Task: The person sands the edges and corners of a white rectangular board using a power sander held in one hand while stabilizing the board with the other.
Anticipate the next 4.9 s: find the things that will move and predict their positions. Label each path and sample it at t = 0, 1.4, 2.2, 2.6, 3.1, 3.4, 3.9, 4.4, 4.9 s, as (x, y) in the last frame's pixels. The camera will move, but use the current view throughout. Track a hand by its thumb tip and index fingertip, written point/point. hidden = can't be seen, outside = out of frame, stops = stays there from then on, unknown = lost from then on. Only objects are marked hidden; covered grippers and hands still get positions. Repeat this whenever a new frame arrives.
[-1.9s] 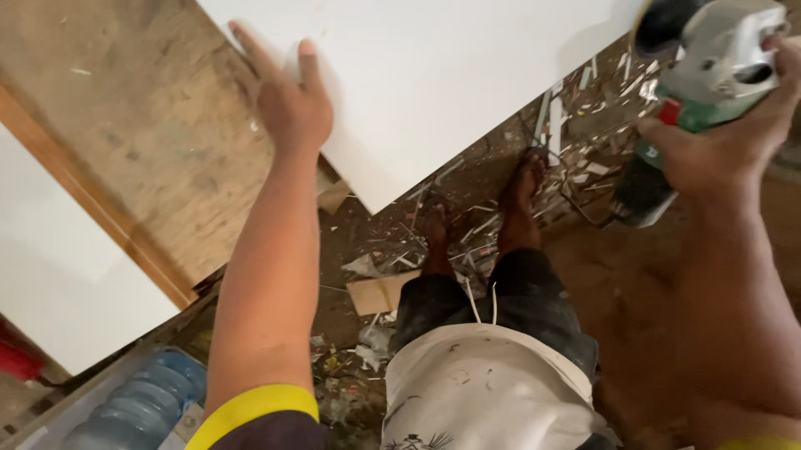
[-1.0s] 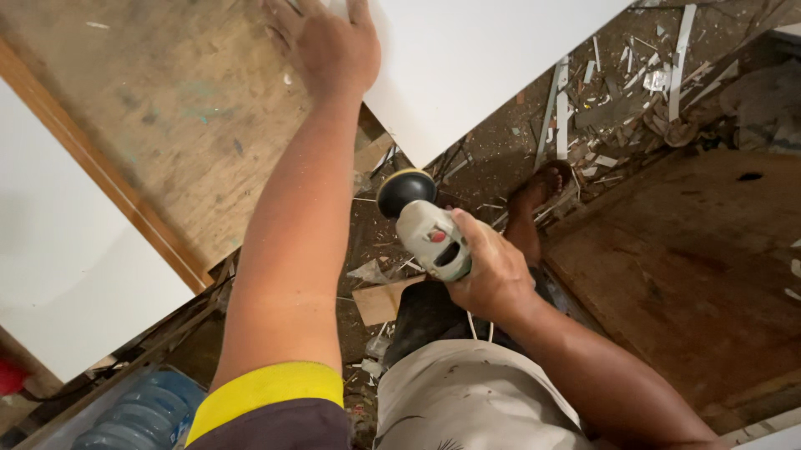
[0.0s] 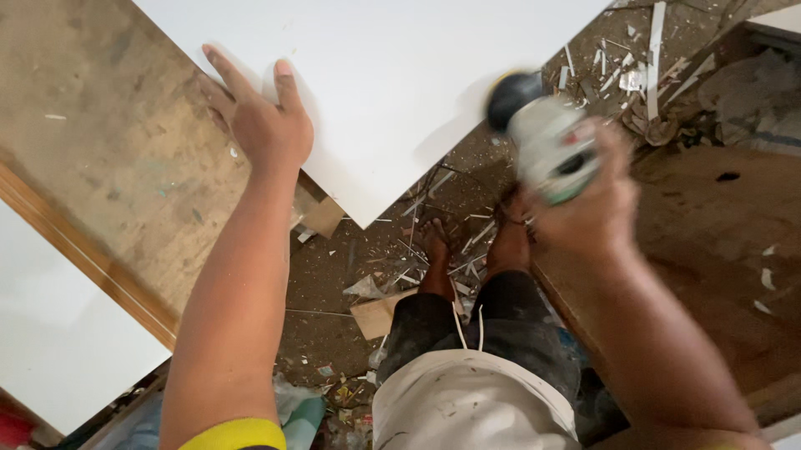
green and silver power sander: (548, 144) (438, 243) (527, 170) (624, 96) (576, 115) outside outside outside (517, 174)
left hand: (277, 65)/(206, 50) (289, 59)/(230, 52) (286, 65)/(207, 47) (297, 67)/(212, 43) outside outside outside outside outside
right hand: (548, 162)/(581, 134) (441, 293)/(459, 228) (509, 217)/(552, 153) (583, 146)/(665, 79) (575, 168)/(615, 92) (710, 68)/outside outside (730, 51)/outside (538, 212)/(541, 138)

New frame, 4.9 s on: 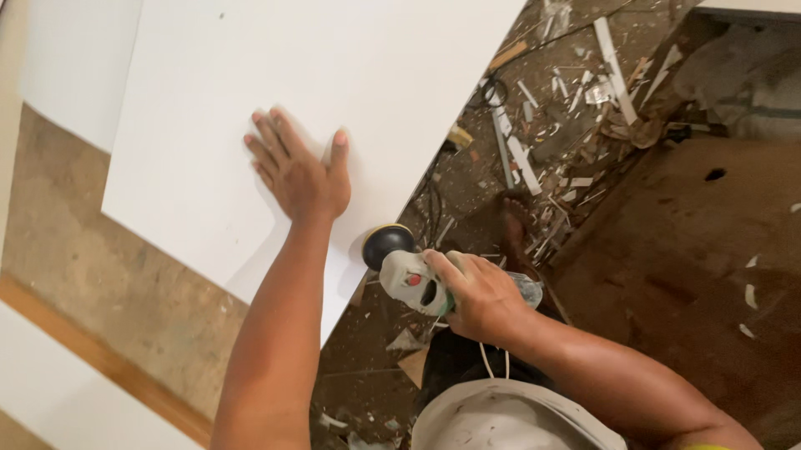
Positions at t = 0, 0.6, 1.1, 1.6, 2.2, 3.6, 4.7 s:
green and silver power sander: (419, 280) (593, 46) outside (556, 97) (425, 265) (613, 67) (422, 280)
left hand: (345, 137)/(273, 115) (350, 154)/(275, 129) (343, 140)/(272, 121) (345, 141)/(271, 120) (334, 138)/(274, 115) (343, 144)/(270, 123) (328, 133)/(276, 109)
right hand: (452, 303)/(426, 250) (573, 110)/(624, 20) (620, 39)/outside (542, 135)/(587, 58) (460, 294)/(436, 234) (575, 88)/(634, 21) (443, 308)/(431, 249)

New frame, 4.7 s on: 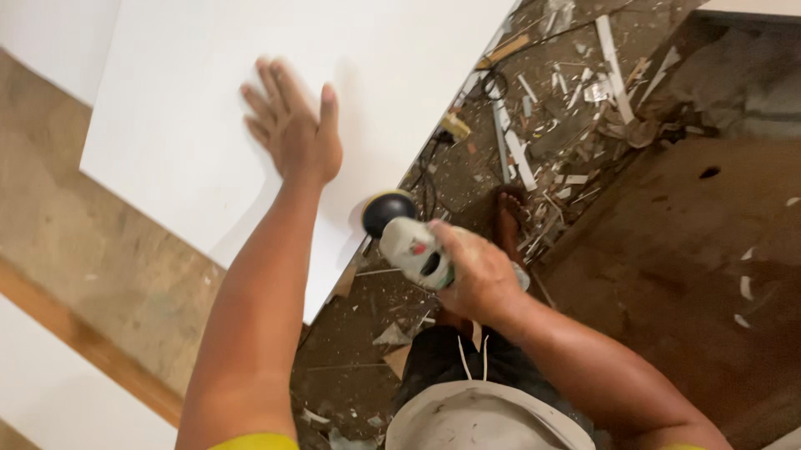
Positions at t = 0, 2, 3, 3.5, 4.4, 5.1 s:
green and silver power sander: (418, 252) (390, 299) (458, 213) (351, 374) (675, 137) (689, 100)
white rectangular board with grey edge: (282, 87) (282, 87) (282, 87) (282, 87) (286, 71) (292, 79)
left hand: (327, 87)/(273, 62) (303, 148)/(304, 112) (301, 188)/(289, 148) (306, 181)/(293, 141) (419, 191)/(386, 142) (463, 110)/(405, 53)
right hand: (439, 283)/(430, 220) (403, 332)/(405, 275) (451, 242)/(475, 195) (381, 382)/(352, 349) (635, 178)/(721, 115) (663, 134)/(711, 69)

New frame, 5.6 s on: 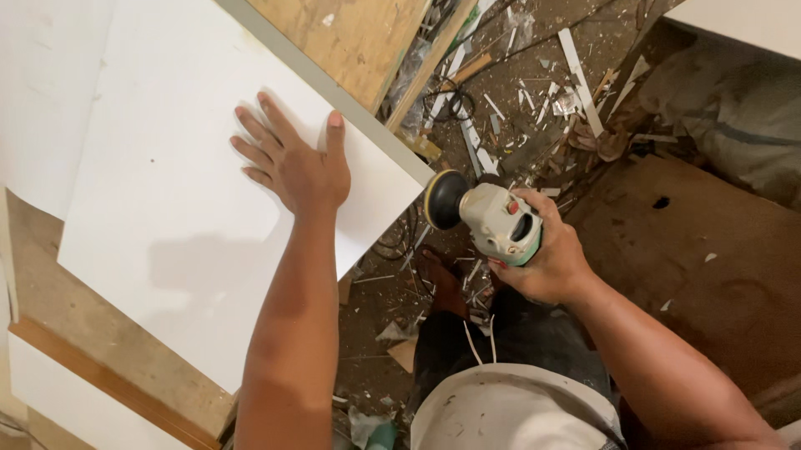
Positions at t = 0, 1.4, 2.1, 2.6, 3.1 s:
green and silver power sander: (499, 224) (501, 201) (507, 192) (503, 192) (492, 203)
right hand: (494, 256)/(519, 185) (496, 237)/(520, 160) (501, 228)/(529, 153) (502, 230)/(520, 155) (497, 237)/(509, 162)

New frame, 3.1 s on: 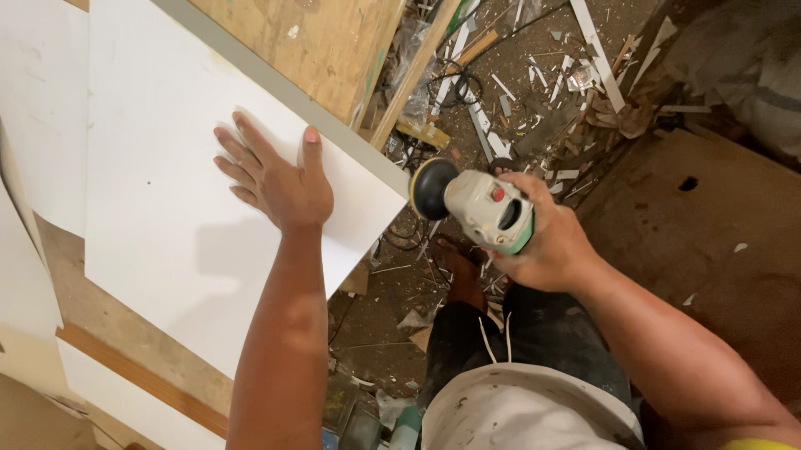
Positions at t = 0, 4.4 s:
green and silver power sander: (487, 212) (541, 294)
right hand: (494, 248)/(503, 168) (511, 325)/(565, 263)

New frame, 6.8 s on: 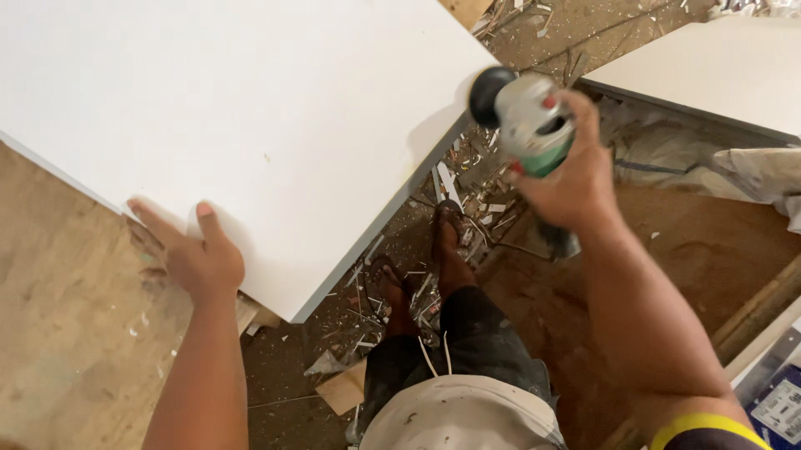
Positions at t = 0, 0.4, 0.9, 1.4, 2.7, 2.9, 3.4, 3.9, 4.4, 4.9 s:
green and silver power sander: (534, 127) (559, 105) (419, 243) (310, 379) (404, 287) (353, 332) (353, 321) (334, 343) (402, 268) (451, 228)
left hand: (199, 205)/(130, 203) (201, 199)/(135, 199) (207, 192)/(138, 197) (219, 195)/(169, 187) (214, 195)/(158, 192) (213, 195)/(161, 190) (212, 193)/(154, 189) (215, 192)/(155, 187) (215, 193)/(143, 190) (212, 194)/(147, 191)
right hand: (519, 178)/(556, 97) (539, 148)/(590, 71) (421, 275)/(426, 220) (351, 404)/(320, 347) (403, 322)/(414, 263) (377, 372)/(367, 301) (375, 365)/(363, 302) (367, 379)/(349, 310) (411, 312)/(416, 243) (439, 264)/(461, 208)

